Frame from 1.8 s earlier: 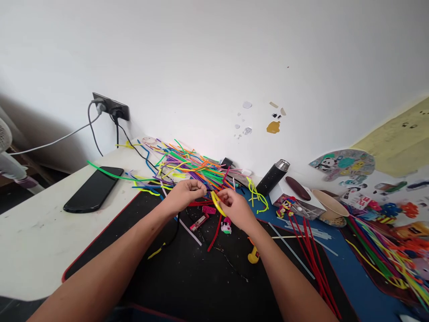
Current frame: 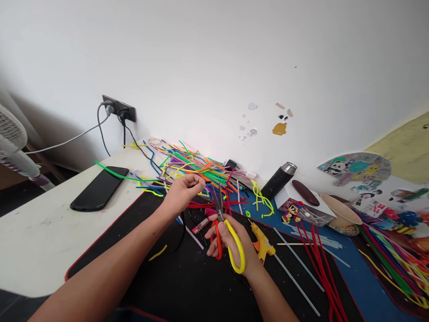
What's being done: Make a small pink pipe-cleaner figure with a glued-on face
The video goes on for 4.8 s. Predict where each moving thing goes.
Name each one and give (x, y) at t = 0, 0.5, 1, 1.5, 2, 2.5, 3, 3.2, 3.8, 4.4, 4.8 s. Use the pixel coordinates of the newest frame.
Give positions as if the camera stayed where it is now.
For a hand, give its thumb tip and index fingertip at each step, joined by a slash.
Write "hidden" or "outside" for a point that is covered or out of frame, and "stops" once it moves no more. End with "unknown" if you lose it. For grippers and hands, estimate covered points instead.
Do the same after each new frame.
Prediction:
tiny black pipe-cleaner piece: (202, 184) (205, 190) stops
left hand: (210, 185)/(203, 186) (211, 194)/(209, 194) (206, 194)/(208, 194) stops
right hand: (218, 220)/(210, 220) (205, 220)/(204, 217) (206, 219)/(204, 218) (207, 220)/(205, 219) (209, 219)/(208, 221) (210, 218)/(208, 220) (207, 220)/(206, 219) (206, 222)/(206, 219) (208, 225)/(204, 218) (207, 228)/(204, 217) (204, 222)/(206, 218)

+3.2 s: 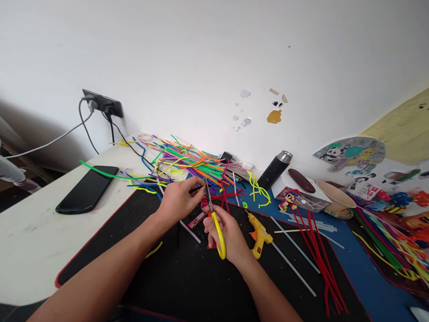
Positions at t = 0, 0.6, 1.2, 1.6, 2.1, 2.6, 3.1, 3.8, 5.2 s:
scissors with red and yellow handles: (215, 222) (215, 223) (215, 222) (214, 222) (213, 225) (224, 215) (239, 196) (248, 200) (235, 203)
pink lighter: (196, 220) (196, 220) (196, 220) (196, 220) (196, 220) (196, 220) (196, 220) (196, 220) (199, 211)
left hand: (201, 189)/(204, 188) (201, 189)/(204, 189) (200, 189)/(203, 190) (200, 189)/(203, 189) (201, 190)/(202, 192) (197, 177)/(192, 183) (205, 193)/(209, 199) (203, 189)/(203, 193) (199, 219)/(201, 221)
right hand: (200, 217)/(201, 213) (202, 220)/(199, 213) (200, 223)/(199, 211) (199, 216)/(202, 212) (196, 214)/(202, 221) (215, 201)/(213, 211) (231, 184)/(228, 191) (237, 188)/(236, 194) (224, 198)/(224, 198)

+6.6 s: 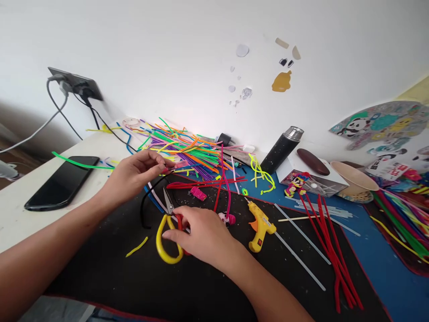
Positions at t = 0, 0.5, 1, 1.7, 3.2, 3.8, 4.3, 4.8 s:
pink lighter: (170, 164) (191, 163) (203, 173) (207, 182) (202, 178) (218, 179) stops
small pink figure with white face: (226, 218) (226, 218) (224, 218) (234, 202) hidden hidden hidden hidden
left hand: (171, 164)/(164, 166) (187, 162)/(180, 164) (199, 172)/(192, 174) (203, 178)/(196, 180) (201, 167)/(196, 171) (213, 183)/(205, 181) (206, 174)/(203, 174) (215, 187)/(208, 193)
right hand: (161, 231)/(170, 217) (235, 214)/(236, 209) (226, 226)/(224, 212) (244, 202)/(233, 198) (209, 184)/(207, 188) (215, 181)/(215, 187) stops

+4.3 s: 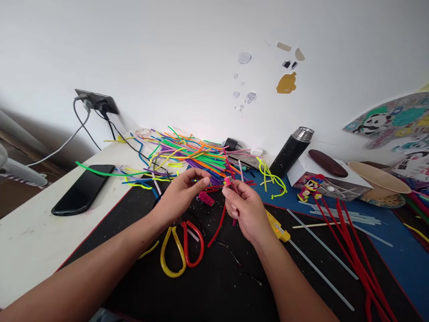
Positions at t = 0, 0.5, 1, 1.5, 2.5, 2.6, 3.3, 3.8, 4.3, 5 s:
pink lighter: (229, 184) (227, 186) (230, 192) (226, 201) (213, 203) (213, 203) (211, 206) (213, 204) stops
tiny black pipe-cleaner piece: hidden hidden hidden (211, 179) (202, 193) (202, 193) (203, 199) (205, 200) hidden hidden
left hand: (213, 178)/(210, 179) (222, 191)/(215, 198) (219, 187)/(213, 193) (213, 181)/(210, 187) (205, 192)/(201, 197) (205, 195)/(201, 199) (205, 202)/(201, 204) (205, 204)/(202, 206) (203, 185)/(201, 188) (209, 193)/(210, 192)
right hand: (223, 187)/(224, 189) (220, 188)/(224, 192) (231, 180)/(222, 192) (222, 186)/(216, 194) (207, 199)/(222, 216) (206, 201)/(221, 217) (204, 206)/(214, 218) (206, 205)/(216, 217) (209, 198)/(220, 214) (205, 199)/(220, 215)

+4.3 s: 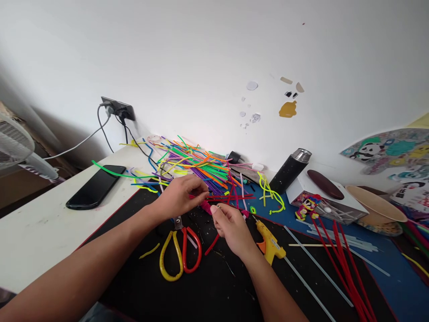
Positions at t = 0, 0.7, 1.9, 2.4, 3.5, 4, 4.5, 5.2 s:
left hand: (207, 193)/(205, 196) (212, 201)/(213, 200) (213, 204)/(213, 204) (213, 205)/(213, 204) (219, 200)/(211, 204) (217, 198)/(209, 202) (214, 192)/(207, 195) (213, 199)/(207, 202)
right hand: (211, 206)/(220, 222) (208, 207)/(220, 223) (208, 206)/(220, 221) (209, 206)/(220, 220) (213, 203)/(219, 216) (207, 207)/(215, 225) (242, 188)/(244, 209) (211, 205)/(220, 224)

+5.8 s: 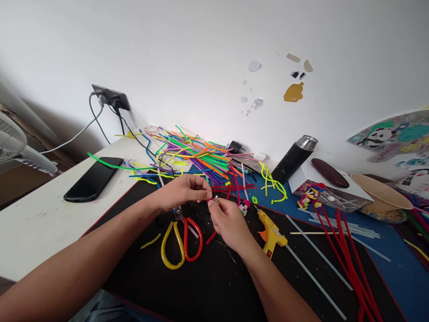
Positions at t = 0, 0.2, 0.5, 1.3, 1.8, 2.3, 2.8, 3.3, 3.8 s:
pink lighter: (215, 201) (215, 201) (215, 201) (214, 201) (221, 197) (228, 191) stops
right hand: (206, 200)/(216, 213) (206, 200)/(216, 214) (206, 200)/(217, 214) (204, 201)/(216, 215) (211, 194)/(220, 205) (220, 188)/(221, 199) (221, 188)/(219, 194) (216, 192)/(217, 196) (218, 191)/(218, 196)

